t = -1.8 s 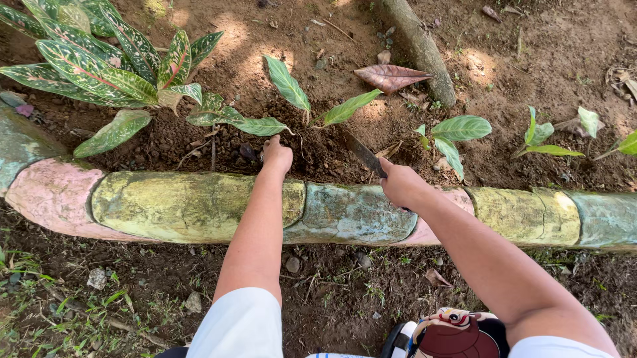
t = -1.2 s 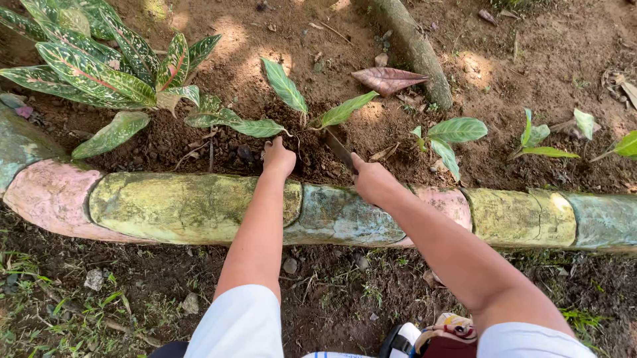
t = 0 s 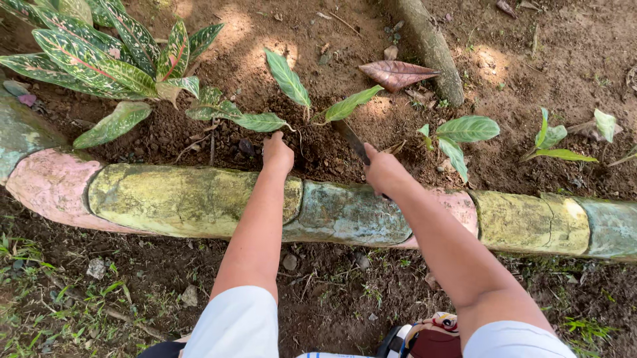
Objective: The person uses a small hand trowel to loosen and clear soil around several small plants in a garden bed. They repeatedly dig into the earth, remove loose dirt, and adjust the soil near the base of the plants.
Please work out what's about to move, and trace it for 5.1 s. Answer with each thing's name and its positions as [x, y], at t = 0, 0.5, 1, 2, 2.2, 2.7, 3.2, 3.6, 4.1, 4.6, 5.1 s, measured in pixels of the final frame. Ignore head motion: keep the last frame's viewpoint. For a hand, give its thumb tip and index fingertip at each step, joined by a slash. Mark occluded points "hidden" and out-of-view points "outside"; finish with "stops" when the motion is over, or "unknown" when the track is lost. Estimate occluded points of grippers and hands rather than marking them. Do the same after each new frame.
garden knife with black handle: [363, 156] [365, 160] [378, 165] [362, 162] [390, 171] [370, 168] [370, 186] [372, 170] [361, 176] [365, 184] [359, 160]
left hand: [282, 154]/[279, 133] [280, 150]/[280, 132] [283, 151]/[282, 134] [280, 149]/[277, 130] [276, 148]/[277, 128] [291, 148]/[295, 142] [295, 162]/[304, 135] [283, 145]/[287, 135] stops
right hand: [365, 169]/[367, 142] [371, 175]/[369, 146] [380, 177]/[377, 152] [364, 172]/[361, 148] [395, 180]/[386, 158] [373, 180]/[367, 153] [370, 192]/[364, 172] [375, 183]/[370, 160] [377, 184]/[351, 166] [393, 191]/[357, 175] [384, 168]/[354, 152]

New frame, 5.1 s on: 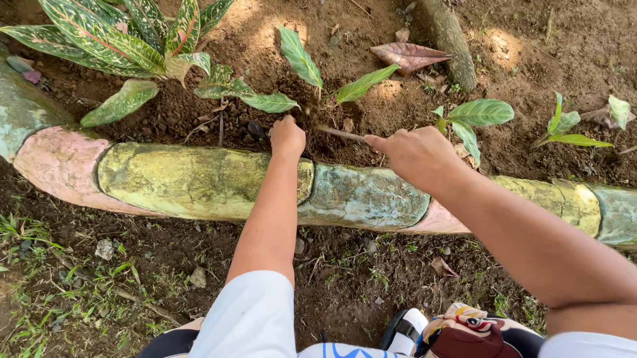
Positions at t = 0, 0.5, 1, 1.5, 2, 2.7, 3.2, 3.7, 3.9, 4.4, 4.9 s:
garden knife with black handle: [372, 142] [382, 164] [358, 167] [376, 163] [353, 164] [381, 145] [372, 134] [374, 134] [391, 150] [395, 171] [378, 161]
left hand: [294, 132]/[291, 122] [293, 133]/[291, 123] [299, 131]/[307, 121] [305, 135]/[313, 129] [292, 129]/[284, 118] [294, 138]/[289, 110] [293, 138]/[289, 112] [296, 137]/[285, 109] [300, 141]/[286, 115] [300, 145]/[295, 117] [290, 134]/[287, 119]
right hand: [398, 150]/[367, 134] [398, 175]/[374, 159] [386, 175]/[354, 159] [393, 174]/[369, 156] [370, 172]/[348, 157] [391, 154]/[382, 145] [378, 144]/[370, 124] [381, 138]/[373, 122] [398, 156]/[392, 136] [401, 171]/[389, 156] [389, 161]/[375, 145]

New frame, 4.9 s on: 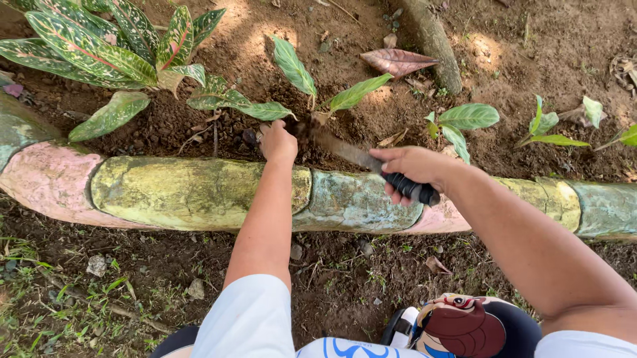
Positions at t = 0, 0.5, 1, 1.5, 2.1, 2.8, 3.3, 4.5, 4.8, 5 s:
garden knife with black handle: [377, 167] [341, 178] [348, 177] [355, 171] [361, 153] [367, 128] [381, 148] [352, 177] [355, 167] [339, 174]
left hand: [285, 140]/[281, 125] [297, 136]/[291, 128] [287, 140]/[281, 112] [297, 140]/[287, 117] [285, 145]/[284, 118] [289, 142]/[275, 118] [284, 138]/[276, 115] [291, 145]/[289, 137] [282, 141]/[280, 126] [278, 141]/[276, 124]
right hand: [388, 167]/[373, 151] [347, 179]/[339, 162] [353, 180]/[347, 161] [355, 178]/[352, 155] [361, 163]/[357, 135] [371, 142]/[365, 113] [384, 157]/[377, 132] [362, 188]/[350, 175] [365, 177]/[356, 165] [348, 182]/[341, 172]

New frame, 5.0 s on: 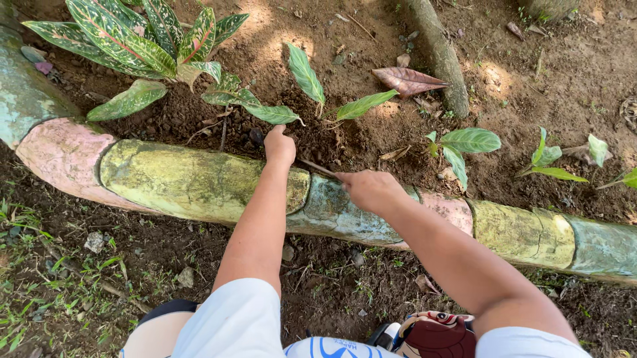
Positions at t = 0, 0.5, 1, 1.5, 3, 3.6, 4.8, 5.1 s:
garden knife with black handle: [336, 177] [335, 174] [354, 176] [339, 172] [332, 175] [353, 180] [465, 214] [465, 211]
left hand: [283, 140]/[283, 124] [287, 142]/[286, 128] [291, 146]/[293, 124] [294, 130]/[292, 135] [274, 152]/[276, 148] [272, 157]/[273, 152] [406, 196]/[403, 191] [408, 197]/[403, 196]
right hand: [344, 186]/[339, 176] [339, 183]/[331, 171] [360, 181]/[349, 169] [343, 179]/[336, 167] [341, 183]/[328, 172] [364, 193]/[353, 178] [480, 228]/[466, 224] [472, 223]/[470, 217]

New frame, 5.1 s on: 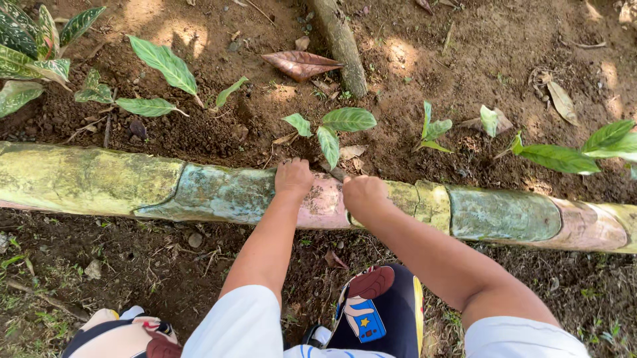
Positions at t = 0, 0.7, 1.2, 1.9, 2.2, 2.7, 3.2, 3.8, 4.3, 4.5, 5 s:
garden knife with black handle: [346, 179] [346, 177] [332, 177] [306, 171] [354, 190] [350, 192] [377, 177] [382, 158] [391, 150] [391, 143] [372, 151]
left hand: [306, 169]/[305, 169] [308, 170]/[306, 162] [282, 158]/[283, 158] [282, 160]/[281, 156] [281, 163]/[281, 153] [290, 158]/[288, 158] [287, 159]/[286, 146] [293, 164]/[293, 153] [291, 163]/[280, 158] [291, 160]/[283, 155] [292, 163]/[294, 156]
right hand: [350, 190]/[354, 185] [354, 185]/[357, 189] [338, 188]/[332, 179] [311, 181]/[310, 170] [357, 190]/[351, 188] [346, 191]/[347, 177] [384, 182]/[376, 169] [393, 167]/[384, 152] [400, 154]/[389, 141] [402, 150]/[390, 135] [378, 157]/[375, 145]

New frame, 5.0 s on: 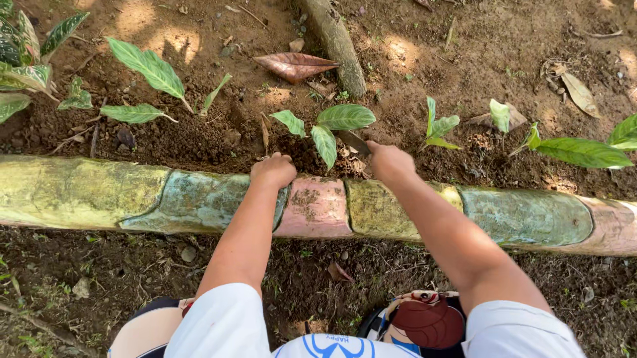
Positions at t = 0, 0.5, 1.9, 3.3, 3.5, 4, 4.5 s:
garden knife with black handle: [366, 150] [385, 167] [355, 178] [364, 186] [350, 176] [376, 169] [375, 165]
left hand: [284, 168]/[286, 160] [303, 165]/[303, 149] [305, 128]/[306, 116] [304, 124]/[306, 116] [303, 124]/[306, 118] [304, 123]/[306, 114] [309, 128]/[310, 116]
right hand: [373, 156]/[369, 144] [392, 170]/[385, 161] [374, 185]/[354, 175] [374, 194]/[364, 187] [357, 181]/[346, 176] [385, 172]/[374, 159] [377, 165]/[373, 150]

